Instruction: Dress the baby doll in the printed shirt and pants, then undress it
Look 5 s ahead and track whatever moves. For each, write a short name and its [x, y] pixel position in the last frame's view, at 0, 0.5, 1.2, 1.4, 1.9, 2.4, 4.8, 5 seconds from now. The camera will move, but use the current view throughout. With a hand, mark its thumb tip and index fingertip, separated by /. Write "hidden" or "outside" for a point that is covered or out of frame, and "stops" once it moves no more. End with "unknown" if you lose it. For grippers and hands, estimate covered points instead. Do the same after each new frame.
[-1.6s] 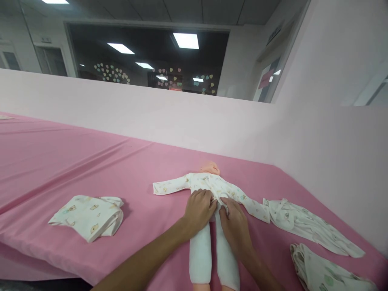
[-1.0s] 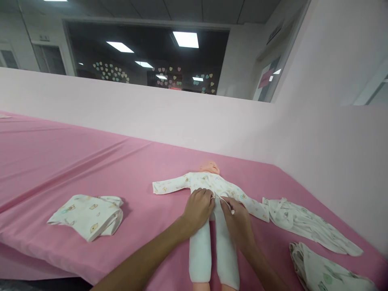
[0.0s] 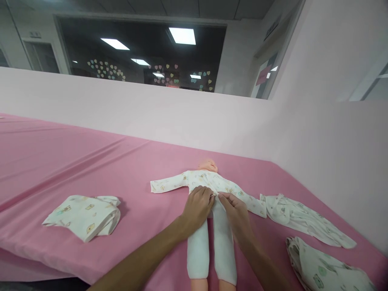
white printed baby shirt: [207, 180] [206, 181] [205, 180] [205, 181] [206, 180] [211, 182] stops
left hand: [211, 195]/[211, 199] [210, 195]/[209, 201] [207, 193]/[203, 199] [206, 193]/[201, 197] [208, 193]/[205, 198] [209, 191]/[207, 197] [193, 203]/[193, 196] [188, 193]/[186, 199]
right hand: [220, 194]/[214, 194] [216, 196]/[213, 193] [212, 203]/[206, 193] [212, 203]/[210, 190] [212, 202]/[209, 195] [213, 203]/[210, 193] [229, 207]/[226, 201] [230, 206]/[225, 205]

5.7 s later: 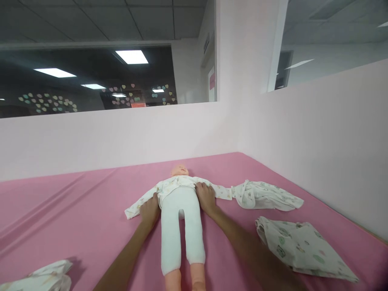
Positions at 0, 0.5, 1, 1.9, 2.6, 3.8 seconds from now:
white printed baby shirt: [179, 183] [180, 183] [175, 196] stops
green-printed white baby pants: [300, 247] [300, 247] [281, 236] outside hidden outside
left hand: [157, 202]/[156, 200] [154, 202]/[154, 202] [182, 215]/[185, 212] [187, 259]/[194, 271] unknown
right hand: [199, 187]/[198, 188] [220, 226]/[217, 220] [278, 237]/[270, 222] [270, 277]/[252, 242] unknown

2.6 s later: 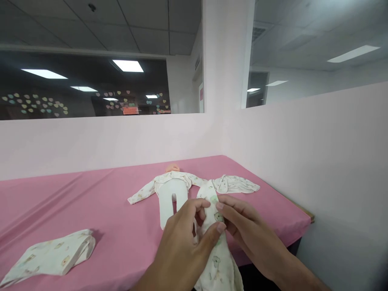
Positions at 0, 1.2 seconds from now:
green-printed white baby pants: [215, 242] [194, 264]
left hand: [219, 219]/[211, 208] [217, 247]/[227, 213]
right hand: [216, 206]/[218, 218] [222, 235]/[216, 232]

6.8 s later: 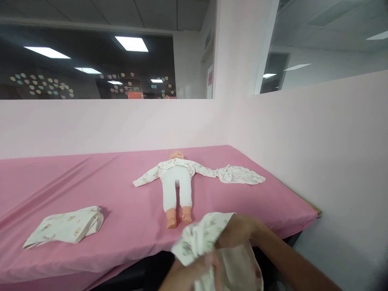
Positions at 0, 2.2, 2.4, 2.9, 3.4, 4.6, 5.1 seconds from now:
green-printed white baby pants: [209, 247] [170, 246] [171, 243] [174, 237] [173, 231] [192, 206] [195, 211]
left hand: [204, 245]/[210, 241] [164, 200]/[168, 195] [168, 202]/[171, 198] [173, 210]/[173, 198] [171, 207]/[170, 203] [159, 203]/[158, 199] [172, 194]/[171, 186]

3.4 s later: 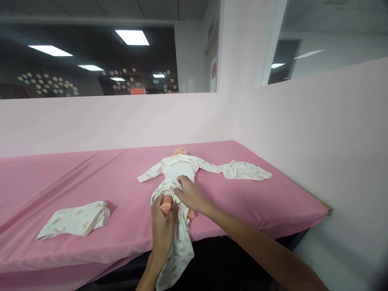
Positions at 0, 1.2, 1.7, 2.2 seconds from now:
green-printed white baby pants: [178, 226] [196, 202] [200, 207] [200, 212]
left hand: [175, 203]/[174, 199] [163, 198]/[162, 195] [176, 189]/[174, 182] [188, 197]/[183, 195]
right hand: [177, 188]/[178, 184] [207, 185]/[211, 188] [210, 200]/[209, 198] [208, 201]/[207, 203]

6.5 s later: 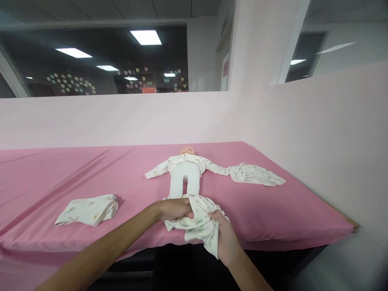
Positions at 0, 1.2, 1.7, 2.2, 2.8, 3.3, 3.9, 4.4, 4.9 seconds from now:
green-printed white baby pants: [197, 220] [183, 228] [196, 219] [197, 218] [189, 213] [195, 205] [192, 198] [186, 200] [187, 189]
right hand: [206, 211]/[198, 210] [173, 228]/[171, 240] [213, 202]/[211, 204] [206, 193]/[202, 193] [202, 197]/[199, 201] [200, 201]/[204, 202] [211, 199]/[208, 195] [177, 192]/[181, 187] [197, 168]/[200, 174]

